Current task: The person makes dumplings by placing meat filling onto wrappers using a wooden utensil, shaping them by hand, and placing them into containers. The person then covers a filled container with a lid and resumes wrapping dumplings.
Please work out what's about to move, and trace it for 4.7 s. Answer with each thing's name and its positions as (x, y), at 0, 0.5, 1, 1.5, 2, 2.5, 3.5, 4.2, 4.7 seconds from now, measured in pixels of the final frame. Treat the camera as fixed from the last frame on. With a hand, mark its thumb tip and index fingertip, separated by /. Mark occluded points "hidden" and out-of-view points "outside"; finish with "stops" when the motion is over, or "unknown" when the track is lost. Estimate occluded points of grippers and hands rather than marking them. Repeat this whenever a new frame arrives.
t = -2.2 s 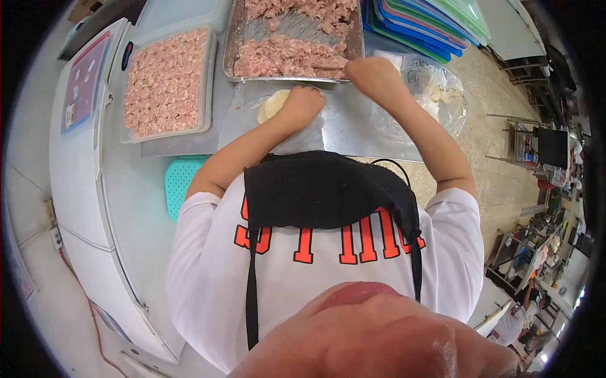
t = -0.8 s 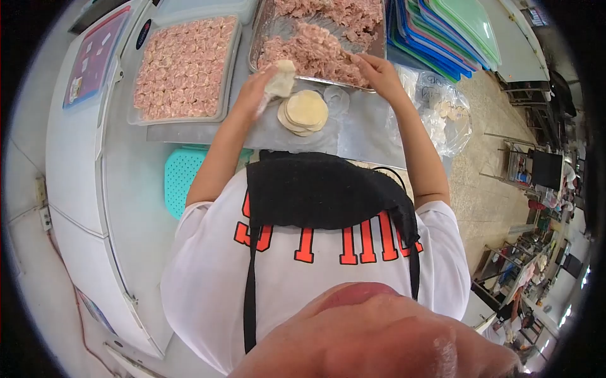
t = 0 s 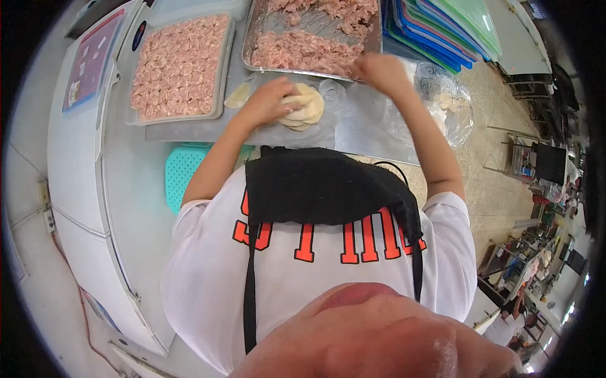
wooden spatula: (348, 66) (344, 73) (344, 45) (317, 43) (322, 38) (320, 47) (343, 17) (321, 50) (349, 30)
round dumpling wrapper: (305, 100) (306, 100) (304, 48) (273, 34) (300, 23) (307, 34) (285, 48) (283, 45) (299, 24)
round dumpling wrapper: hidden hidden hidden hidden hidden hidden (329, 50) (324, 77) (324, 77)
left hand: (294, 106)/(297, 90) (304, 101)/(299, 98) (295, 39)/(296, 37) (231, 20)/(271, 14) (262, 11)/(288, 2) (286, 28)/(287, 1) (275, 33)/(284, 26) (263, 18)/(296, 24) (274, 10)/(295, 8)
right hand: (352, 65)/(363, 65) (351, 71)/(361, 73) (354, 46)/(345, 48) (346, 62)/(345, 51) (348, 60)/(345, 48) (347, 60)/(347, 47) (341, 53)/(344, 53) (359, 69)/(361, 59) (375, 48)/(371, 39)

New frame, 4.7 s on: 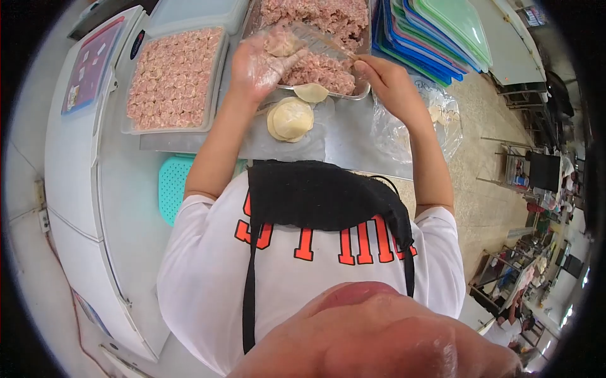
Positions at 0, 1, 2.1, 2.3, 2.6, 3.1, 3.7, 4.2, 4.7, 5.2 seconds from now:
wooden spatula: (333, 47) (348, 64) (283, 65) (290, 68) (286, 73) (301, 68) (301, 62) (338, 86) (326, 84) (346, 85)
round dumpling wrapper: (281, 43) (299, 68) (166, 92) (126, 113) (124, 125) (129, 124) stops
clear plastic lid with labels: (90, 67) (90, 67) (90, 67) (90, 67) (90, 67) (90, 67) (90, 67) (90, 67) (90, 73) (162, 49)
left hand: (260, 28)/(282, 25) (318, 76)/(306, 49) (178, 102)/(176, 81) (130, 117)/(121, 102) (125, 121)/(113, 104) (120, 120)/(117, 101) (287, 111)/(294, 75) (157, 75)/(149, 64) (92, 96)/(86, 96) (76, 124)/(67, 118)
right hand: (358, 65)/(355, 55) (377, 79)/(373, 72) (296, 83)/(296, 69) (295, 91)/(300, 78) (282, 93)/(288, 81) (312, 93)/(317, 82) (336, 80)/(327, 66) (353, 85)/(351, 74) (323, 59)/(324, 40) (170, 84)/(143, 58)

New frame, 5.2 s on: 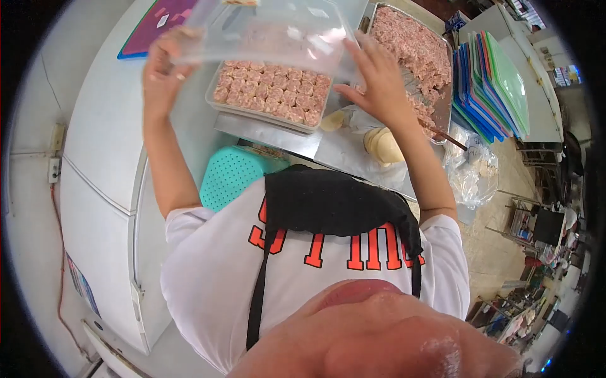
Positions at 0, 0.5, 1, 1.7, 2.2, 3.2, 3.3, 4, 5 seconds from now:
clear plastic lid with labels: (270, 33) (370, 25) (292, 32) (281, 74) (281, 77) (273, 82) (276, 80) (278, 75) (300, 75)
translucent plastic container: (313, 11) (313, 11) (313, 11) (313, 11) (313, 11) (313, 11) (313, 11) (313, 11) (327, 0)
left hand: (195, 56)/(186, 41) (231, 47)/(227, 45) (228, 51)/(227, 50) (229, 52)/(230, 46) (228, 56)/(229, 46) (247, 25)/(246, 23) (245, 27)/(246, 22) (213, 72)/(217, 69) (342, 32)/(338, 24)
right hand: (343, 77)/(345, 39) (397, 55)/(393, 36) (363, 64)/(351, 43) (303, 116)/(292, 91) (299, 81)/(298, 60) (314, 62)/(328, 39) (309, 70)/(321, 45) (284, 140)/(276, 98) (424, 126)/(431, 104)

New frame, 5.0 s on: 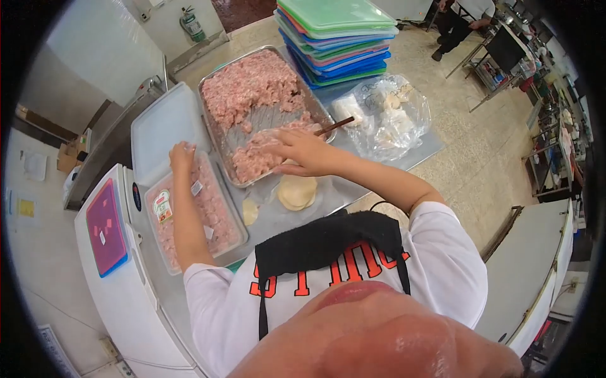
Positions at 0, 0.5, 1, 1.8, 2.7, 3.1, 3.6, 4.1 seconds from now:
wooden spatula: (333, 127) hidden hidden (311, 134) (311, 136) (309, 137) (336, 118) (307, 136)
torn dumpling wrapper: (250, 211) (250, 211) (250, 211) (250, 211) (250, 206) (251, 201) (299, 159) (336, 163)
translucent plastic container: (167, 130) (165, 130) (120, 157) (180, 216) (187, 214) stops
left hand: (194, 144)/(187, 141) (184, 128)/(172, 134) (146, 181)/(141, 194) (222, 226)/(214, 221) (249, 208)/(243, 200) (248, 202)/(245, 200) (288, 161)/(288, 156) (302, 158)/(300, 149)
right hand: (279, 169)/(265, 148) (319, 137)/(310, 119) (323, 126)/(316, 118) (318, 130)/(317, 126) (316, 131)/(315, 127) (319, 130)/(313, 127) (310, 148)/(301, 142) (324, 129)/(314, 125)

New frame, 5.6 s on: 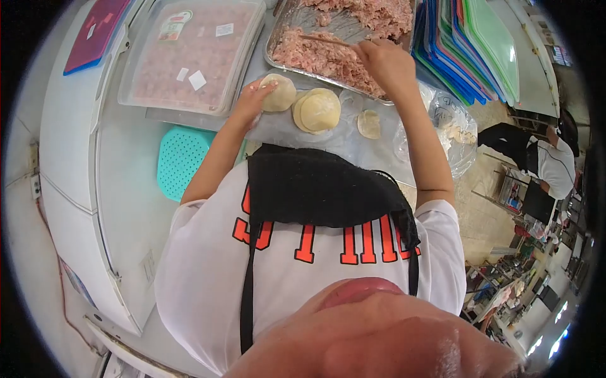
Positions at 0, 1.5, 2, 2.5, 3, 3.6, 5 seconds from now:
wooden spatula: (329, 42) (360, 66) (359, 81) (343, 56) (350, 56) (358, 81) (369, 56)
round dumpling wrapper: (277, 93) (324, 52) (287, 51) (299, 32) (265, 34) (283, 53) (348, 41)
left hand: (276, 82)/(282, 79) (274, 26)/(312, 27) (251, 27)/(280, 23) (257, 13)/(294, 15) (222, 18)/(259, 10) (249, 26)/(274, 23) (343, 49)/(349, 12)
right hand: (356, 47)/(368, 50) (384, 76)/(383, 68) (372, 82)/(372, 85) (374, 74)/(378, 68) (364, 59)/(371, 60) (374, 82)/(379, 87) (395, 78)/(388, 69)

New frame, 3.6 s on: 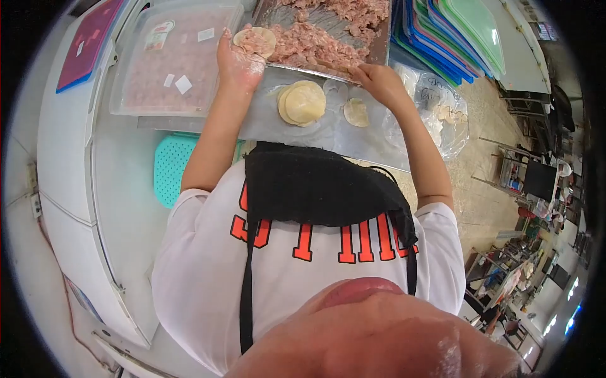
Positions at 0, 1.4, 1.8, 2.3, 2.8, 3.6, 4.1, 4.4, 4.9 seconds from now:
wooden spatula: (337, 67) (340, 39) (340, 34) (364, 46) (324, 44) (331, 40) (343, 48) (337, 44) (383, 52)
round dumpling wrapper: (255, 43) (298, 23) (296, 27) (304, 29) (300, 33) (311, 28) (318, 35) (309, 30) (214, 7)
left hand: (226, 27)/(251, 22) (316, 36)/(319, 1) (304, 40)/(299, 32) (313, 42)/(319, 14) (309, 49)/(306, 35) (323, 46)/(320, 31) (329, 50)/(326, 27) (317, 43)/(313, 22) (221, 12)/outside
right hand: (354, 67)/(361, 73) (371, 57)/(364, 51) (367, 57)/(366, 44) (387, 69)/(381, 59) (355, 67)/(350, 56) (363, 63)/(360, 51) (378, 68)/(370, 57) (370, 64)/(368, 52) (395, 71)/(387, 65)

